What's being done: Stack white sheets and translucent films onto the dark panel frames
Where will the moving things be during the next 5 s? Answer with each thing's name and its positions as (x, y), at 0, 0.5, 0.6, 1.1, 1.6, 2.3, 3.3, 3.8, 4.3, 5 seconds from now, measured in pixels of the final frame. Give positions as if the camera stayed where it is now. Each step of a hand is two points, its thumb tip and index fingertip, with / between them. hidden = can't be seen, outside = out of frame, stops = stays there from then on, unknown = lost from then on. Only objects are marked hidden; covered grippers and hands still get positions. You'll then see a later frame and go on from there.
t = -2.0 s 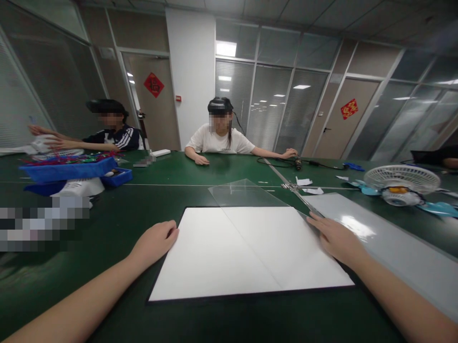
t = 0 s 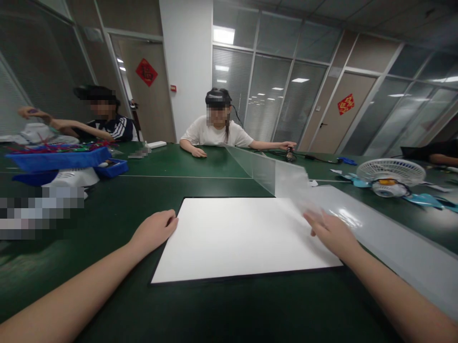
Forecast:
clear rigid plastic sheet: (283, 186) (285, 182) (288, 180) (293, 180) (298, 183) (235, 209) (243, 225) (245, 230) stops
left hand: (178, 219)/(173, 228) (179, 219)/(173, 228) (179, 220)/(173, 228) (179, 219)/(173, 227) (179, 219)/(173, 227) (150, 195)/(168, 195) (182, 213)/(182, 210) (182, 216)/(182, 216) stops
right hand: (307, 216)/(302, 207) (313, 214)/(307, 208) (311, 213)/(304, 209) (311, 213)/(305, 209) (320, 204)/(311, 202) (317, 216)/(304, 221) unknown

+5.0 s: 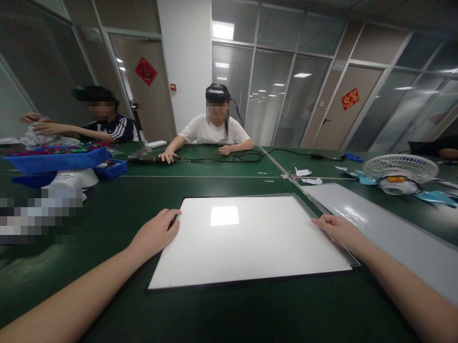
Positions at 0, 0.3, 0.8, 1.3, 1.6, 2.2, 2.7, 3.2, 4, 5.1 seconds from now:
right hand: (312, 220)/(327, 233) (311, 225)/(313, 221) (313, 220)/(309, 218) (314, 222)/(308, 216) (314, 221)/(308, 217) (314, 222)/(307, 216) (315, 222)/(309, 213) (317, 221)/(309, 213) (319, 222)/(309, 215) (319, 230)/(309, 215)

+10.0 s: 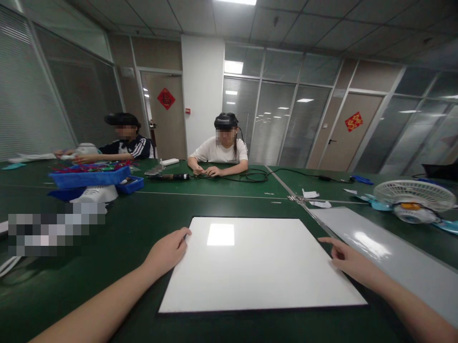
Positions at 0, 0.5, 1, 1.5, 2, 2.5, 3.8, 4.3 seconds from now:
translucent frosted film: (382, 249) (382, 249) (382, 249) (382, 249) (382, 249) (382, 249) (389, 257) (382, 250)

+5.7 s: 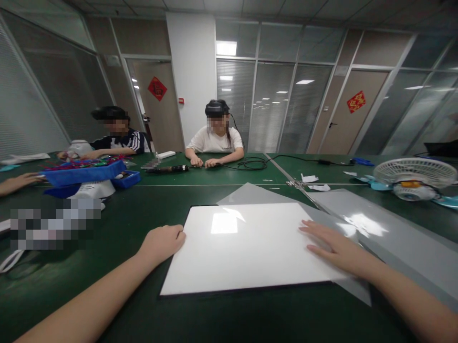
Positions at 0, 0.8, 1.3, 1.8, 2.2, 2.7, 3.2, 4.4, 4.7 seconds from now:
translucent frosted film: (279, 226) (258, 214) (254, 212) (251, 218) (263, 179) (255, 235) (253, 242) stops
right hand: (310, 247)/(301, 231) (300, 259)/(299, 233) (299, 250)/(298, 229) (316, 236)/(311, 233) (326, 223)/(327, 226) (320, 229)/(321, 234) (322, 227)/(319, 220) (324, 231)/(318, 227) (326, 232)/(318, 227)

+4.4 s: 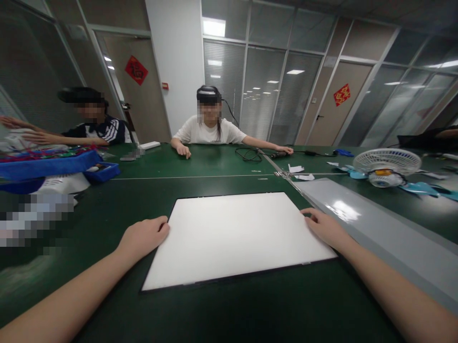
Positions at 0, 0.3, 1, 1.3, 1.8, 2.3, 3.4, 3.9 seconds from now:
right hand: (306, 218)/(302, 214) (308, 218)/(301, 214) (308, 217)/(301, 214) (308, 217)/(300, 213) (309, 218)/(300, 214) (309, 217)/(300, 212) (321, 211)/(318, 207) (324, 214)/(332, 213)

